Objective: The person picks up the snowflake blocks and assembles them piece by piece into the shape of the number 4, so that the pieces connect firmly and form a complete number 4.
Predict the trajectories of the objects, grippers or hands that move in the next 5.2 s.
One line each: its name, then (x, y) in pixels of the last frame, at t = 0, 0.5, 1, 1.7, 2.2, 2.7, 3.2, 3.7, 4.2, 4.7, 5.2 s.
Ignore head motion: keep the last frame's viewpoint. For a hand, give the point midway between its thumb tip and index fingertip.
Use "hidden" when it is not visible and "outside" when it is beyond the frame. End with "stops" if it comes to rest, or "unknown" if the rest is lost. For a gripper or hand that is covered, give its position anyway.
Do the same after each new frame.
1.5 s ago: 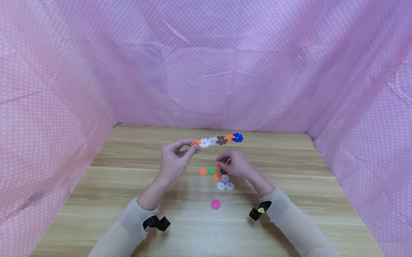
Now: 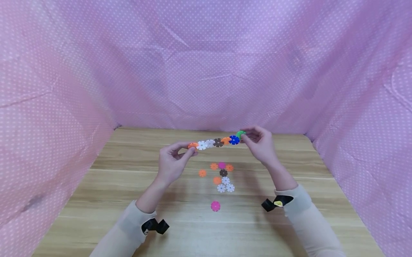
multicolored snowflake block assembly: (214, 143) (214, 144) (214, 143) (214, 144) (217, 144) (219, 145) (223, 142) (218, 136) (209, 126) (209, 127) (214, 130)
green snowflake block: (241, 134) (243, 137) (242, 137) (241, 138) (245, 138) (248, 135) (247, 124) (240, 115) (230, 103) (230, 103) (238, 111)
pink snowflake block: (216, 206) (216, 206) (216, 206) (216, 206) (216, 206) (216, 206) (216, 206) (216, 206) (216, 206) (215, 205) (214, 172)
left hand: (192, 149) (192, 148) (192, 148) (193, 149) (196, 151) (200, 152) (205, 155) (204, 152) (194, 144) (192, 144) (196, 145)
right hand: (240, 135) (243, 136) (242, 137) (243, 138) (244, 138) (247, 136) (246, 122) (243, 131) (215, 189) (211, 210) (213, 175)

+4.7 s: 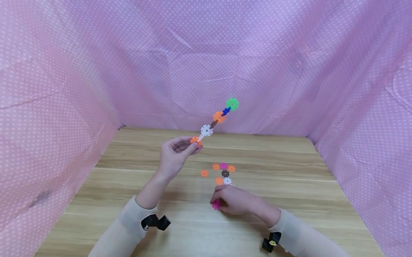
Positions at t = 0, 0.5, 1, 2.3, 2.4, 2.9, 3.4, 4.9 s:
multicolored snowflake block assembly: (211, 127) (216, 130) (220, 133) (223, 137) (221, 135) (216, 131) stops
green snowflake block: (232, 104) (240, 112) (247, 114) (250, 119) (248, 115) (242, 111) (244, 112) (244, 114)
pink snowflake block: (216, 205) (216, 172) (214, 145) (212, 148) (211, 147) stops
left hand: (195, 144) (198, 145) (201, 146) (204, 149) (203, 148) (198, 144) stops
right hand: (213, 209) (215, 175) (218, 149) (214, 150) (213, 150) (220, 149) (219, 161) (221, 164)

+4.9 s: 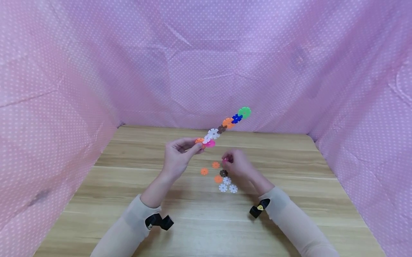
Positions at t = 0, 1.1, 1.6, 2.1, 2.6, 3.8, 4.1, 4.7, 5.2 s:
pink snowflake block: (225, 160) (222, 144) stops
right hand: (221, 163) (224, 144) (222, 145) (222, 145) (223, 145) (223, 169) (223, 172) (222, 174) (220, 176)

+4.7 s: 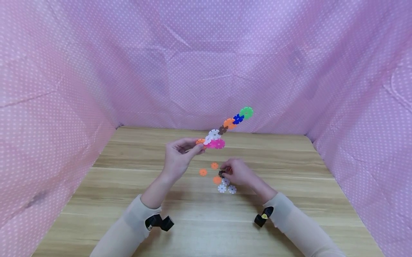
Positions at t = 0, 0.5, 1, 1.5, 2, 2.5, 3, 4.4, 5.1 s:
green snowflake block: (247, 113) (246, 113) (246, 113) (246, 113) (245, 115) (247, 119) (247, 121) (243, 117) (241, 114)
brown snowflake block: (221, 173) (222, 172) (225, 167) (226, 153) (229, 147) (230, 148) (228, 150) (225, 148) (223, 145)
right hand: (220, 174) (218, 175) (220, 171) (224, 153) (230, 144) (231, 146) (229, 148) (230, 157) (230, 187)

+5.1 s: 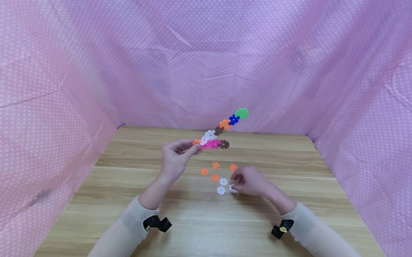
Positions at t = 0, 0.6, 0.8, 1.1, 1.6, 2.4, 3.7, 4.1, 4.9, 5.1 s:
multicolored snowflake block assembly: (216, 133) (216, 133) (214, 133) (214, 132) (215, 133) (218, 133) (212, 131) stops
green snowflake block: (242, 114) (242, 114) (241, 113) (241, 113) (242, 113) (244, 114) (239, 112) (233, 112) stops
white snowflake block: (233, 188) (233, 187) (233, 176) (233, 159) (235, 146) (234, 143) (229, 141) stops
right hand: (231, 186) (230, 189) (230, 179) (229, 160) (233, 145) (232, 144) (228, 153) (222, 177) (223, 185) (224, 185)

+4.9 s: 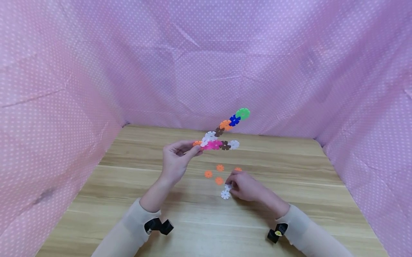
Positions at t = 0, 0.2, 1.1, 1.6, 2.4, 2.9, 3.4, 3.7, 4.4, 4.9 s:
white snowflake block: (228, 187) (230, 187) (241, 159) (243, 153) (249, 146) (246, 146) (245, 148) (243, 149) (241, 150) (240, 145)
right hand: (227, 189) (229, 189) (240, 159) (242, 154) (248, 144) (245, 144) (244, 146) (243, 148) (242, 149) (244, 142)

